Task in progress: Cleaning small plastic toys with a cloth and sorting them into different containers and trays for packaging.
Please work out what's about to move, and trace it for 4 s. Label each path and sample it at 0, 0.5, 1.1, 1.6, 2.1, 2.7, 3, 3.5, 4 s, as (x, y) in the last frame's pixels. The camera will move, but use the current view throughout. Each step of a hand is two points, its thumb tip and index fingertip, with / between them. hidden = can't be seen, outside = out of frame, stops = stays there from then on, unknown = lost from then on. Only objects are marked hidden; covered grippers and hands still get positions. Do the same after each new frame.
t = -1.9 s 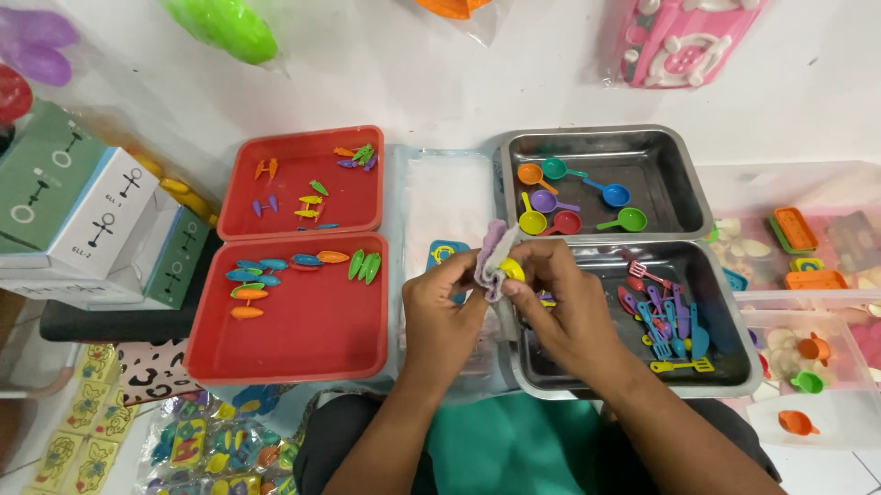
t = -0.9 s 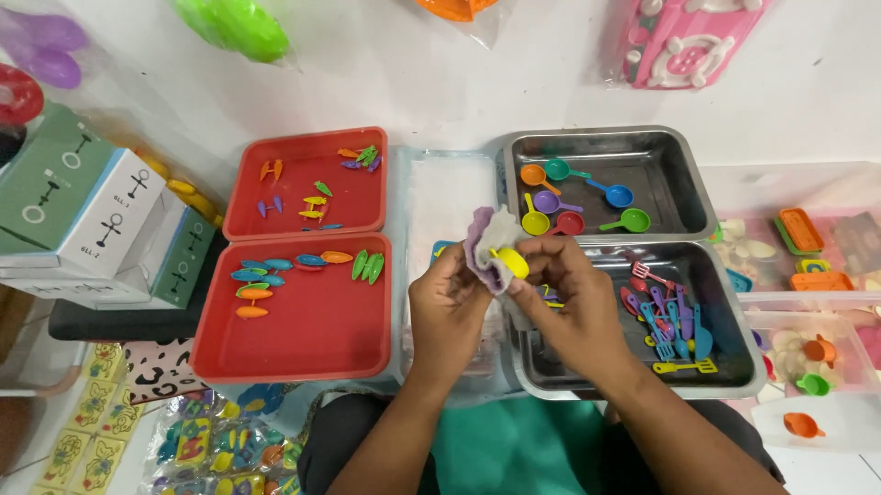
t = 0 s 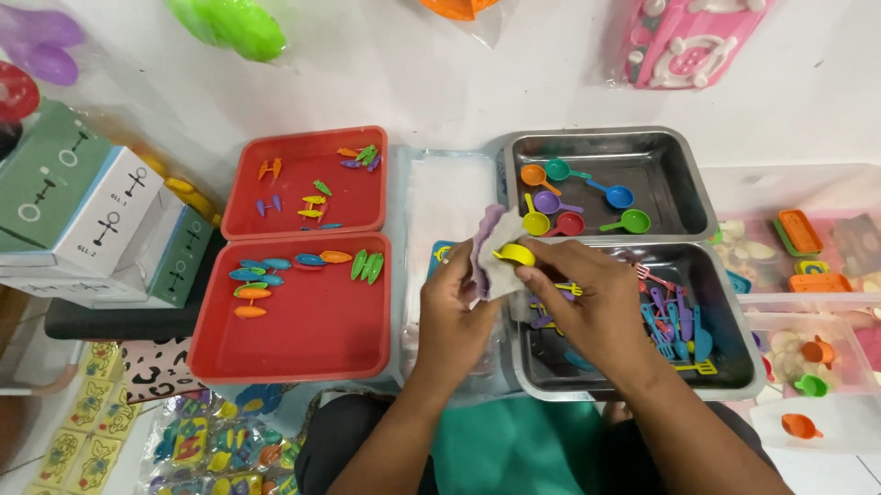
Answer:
grey and purple cloth: (494, 253) (507, 272) (521, 290) (520, 279) (512, 315) (472, 284) (365, 251) (344, 249) (355, 252)
yellow toy pot: (516, 254) (521, 254) (532, 272) (531, 254) (528, 286) (508, 288) (494, 281) (446, 253) (448, 234)
left hand: (511, 272)/(501, 236) (504, 278)/(503, 257) (522, 279)/(525, 256) (499, 273)/(511, 254) (496, 271)/(526, 280) (466, 254)/(453, 311) (349, 223)/(370, 227) (333, 227)/(346, 225) (324, 224)/(352, 220)
right hand: (515, 269)/(516, 247) (528, 273)/(531, 250) (525, 285)/(529, 261) (533, 272)/(532, 247) (525, 284)/(520, 269) (507, 282)/(506, 266) (491, 274)/(483, 255) (441, 245)/(436, 219) (446, 288)/(426, 206)

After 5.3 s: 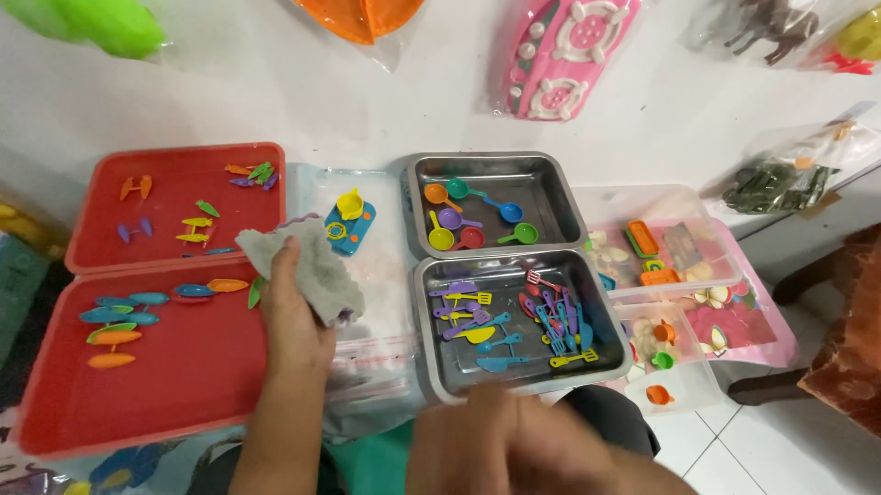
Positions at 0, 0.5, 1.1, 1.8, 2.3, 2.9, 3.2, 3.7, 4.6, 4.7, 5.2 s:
grey and purple cloth: (311, 267) (331, 260) (355, 248) (412, 250) (385, 238) (410, 271) (422, 297) (397, 276) (411, 293) (419, 294) (433, 298)
red toy pan: (471, 238) (466, 235) (494, 220) (443, 257) (408, 253) (422, 291) (412, 281) (391, 263) (441, 264) (447, 269) (453, 263)
left hand: (289, 246)/(308, 224) (310, 231)/(318, 229) (337, 247)/(359, 276) (409, 301)/(413, 323) (399, 283)/(409, 277) (402, 294)/(410, 304) (406, 298)/(410, 315) (380, 269)/(404, 290) (430, 286)/(414, 316) (434, 295)/(419, 323) (441, 294)/(422, 336)
right hand: outside/(492, 490) (469, 242)/(486, 235) (493, 216)/(493, 209) (447, 263)/(458, 250) (423, 275)/(421, 261) (445, 303)/(432, 306) (450, 301)/(439, 307) (416, 295)/(404, 284) (443, 273)/(437, 255) (447, 269)/(443, 256) (454, 267)/(446, 258)

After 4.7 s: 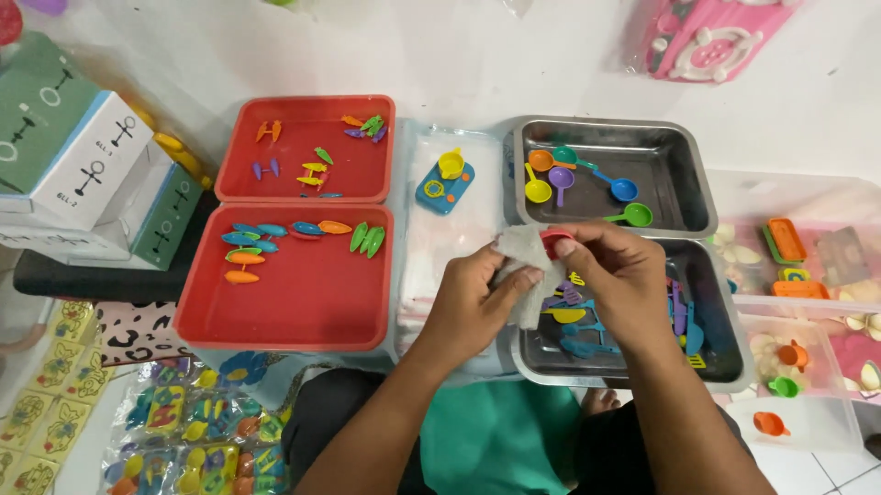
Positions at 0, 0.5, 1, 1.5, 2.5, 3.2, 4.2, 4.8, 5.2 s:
grey and purple cloth: (529, 265) (543, 272) (540, 268) (509, 239) (511, 253) (486, 224) (528, 259) (473, 232) (486, 233)
red toy pan: (556, 243) (572, 238) (639, 198) (524, 218) (527, 223) (506, 236) (545, 285) (491, 248) (497, 231)
left hand: (545, 268)/(524, 295) (552, 268)/(526, 309) (548, 260)/(523, 302) (523, 233)/(525, 277) (525, 251)/(523, 243) (496, 242)/(497, 231) (526, 264)/(509, 284) (472, 221)/(481, 256) (509, 245)/(507, 230)
right hand: (556, 244)/(553, 230) (564, 242)/(557, 232) (608, 214)/(588, 221) (532, 259)/(517, 248) (529, 267)/(551, 235) (519, 274)/(506, 234) (550, 256)/(553, 239) (500, 281)/(509, 266) (513, 261)/(514, 250)

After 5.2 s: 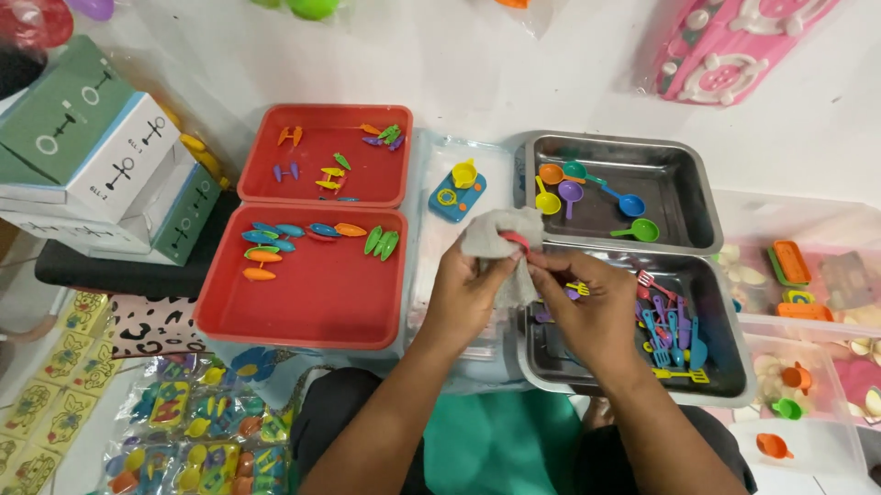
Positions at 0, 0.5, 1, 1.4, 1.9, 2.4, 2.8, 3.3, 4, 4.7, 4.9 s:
grey and purple cloth: (501, 242) (519, 293) (525, 278) (489, 244) (499, 232) (375, 209) (382, 209) (423, 219) (484, 236) (546, 274) (550, 272)
red toy pan: (515, 239) (514, 246) (514, 253) (513, 259) (512, 228) (455, 196) (440, 189) (448, 188) (460, 188) stops
blue toy utensil set: (580, 350) (580, 350) (580, 350) (580, 350) (580, 350) (580, 350) (580, 350) (580, 350) (598, 335) (587, 291) (594, 285)
left hand: (522, 255)/(521, 240) (499, 289)/(499, 295) (507, 281)/(496, 296) (489, 245)/(481, 266) (514, 233)/(514, 233) (338, 178)/(371, 181) (377, 192)/(381, 190) (425, 204)/(424, 202) (496, 239)/(495, 231) (541, 262)/(540, 289) (524, 305)/(518, 322)
right hand: (525, 271)/(526, 260) (549, 310)/(537, 309) (551, 291)/(538, 284) (525, 283)/(518, 271) (545, 241)/(539, 233) (486, 208)/(489, 201) (474, 193)/(485, 189) (666, 265)/(655, 227) (617, 321)/(616, 311) (594, 267)/(596, 249) (602, 251)/(605, 234)

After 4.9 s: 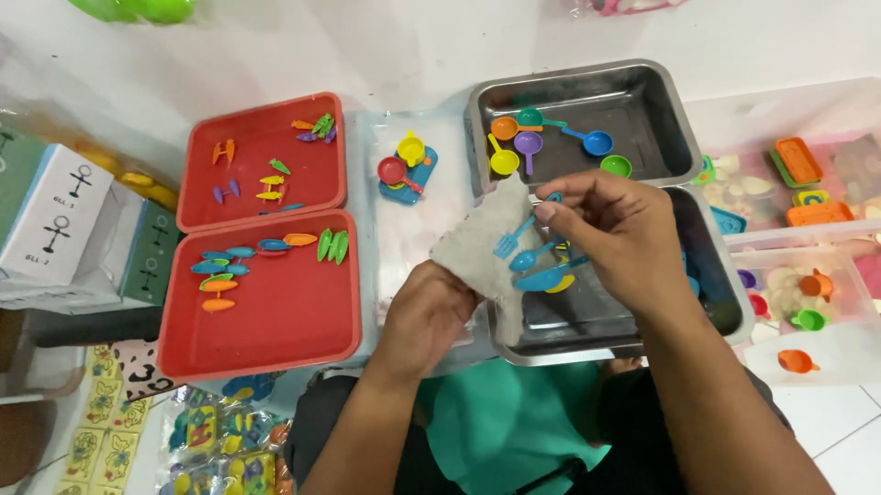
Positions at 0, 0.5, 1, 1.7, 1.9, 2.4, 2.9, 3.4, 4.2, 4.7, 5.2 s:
grey and purple cloth: (486, 250) (494, 275) (514, 281) (508, 289) (499, 294) (484, 288) (479, 281) (452, 238) (480, 268) (471, 274) (492, 276)
blue toy utensil set: (537, 254) (528, 223) (526, 235) hidden hidden hidden (511, 260) (544, 225) (518, 235) (510, 253) (519, 225)
left hand: (464, 291)/(459, 311) (476, 250)/(483, 250) (499, 269)/(507, 273) (507, 276)/(501, 267) (492, 266)/(490, 276) (476, 263)/(477, 270) (466, 249)/(478, 271) (431, 242)/(454, 246) (485, 260)/(474, 247) (458, 265)/(453, 289) (479, 254)/(475, 280)
right hand: (541, 214)/(542, 195) (517, 235)/(517, 221) (520, 231)/(515, 213) (502, 254)/(496, 244) (504, 250)/(489, 247) (503, 267)/(473, 243) (512, 262)/(501, 234) (540, 220)/(535, 204) (520, 257)/(521, 254) (518, 269)/(512, 260) (530, 234)/(531, 192)

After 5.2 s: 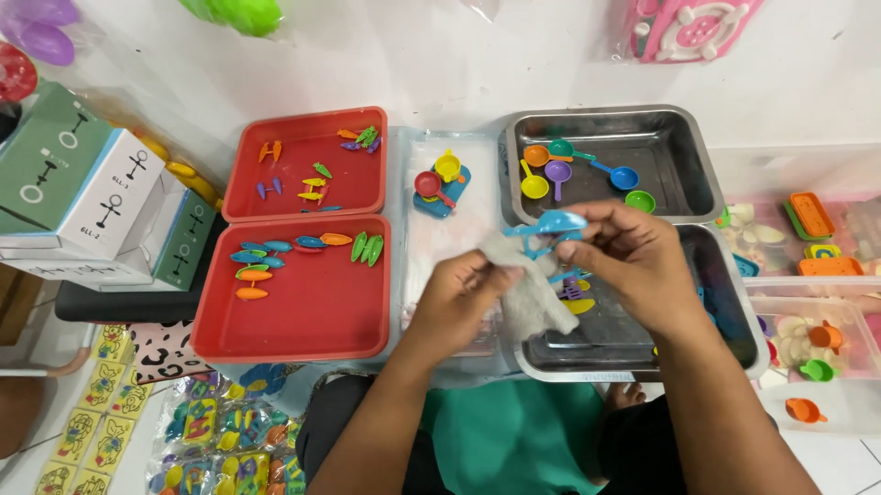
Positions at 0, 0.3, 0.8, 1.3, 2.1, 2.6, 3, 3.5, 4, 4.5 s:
grey and purple cloth: (526, 289) (491, 248) (522, 282) (527, 286) (479, 249) (506, 256) (500, 271) (498, 264) (506, 283) (501, 285)
blue toy utensil set: (552, 245) (564, 267) (564, 271) (571, 263) (496, 224) (523, 226) (517, 225) (522, 226) (542, 255) (537, 261)
left hand: (516, 268)/(509, 292) (444, 230)/(485, 224) (528, 275)/(532, 265) (529, 273)/(547, 277) (451, 235)/(466, 226) (488, 248)/(497, 234) (489, 248)/(493, 239) (493, 242)/(494, 224) (525, 265)/(520, 250) (522, 263)/(502, 265)
right hand: (561, 255)/(564, 216) (580, 265)/(575, 210) (555, 271)/(549, 227) (563, 250)/(565, 230) (548, 264)/(545, 247) (534, 259)/(526, 257) (532, 268)/(523, 280) (546, 256)/(544, 247) (549, 262)/(547, 249) (543, 268)/(540, 255)

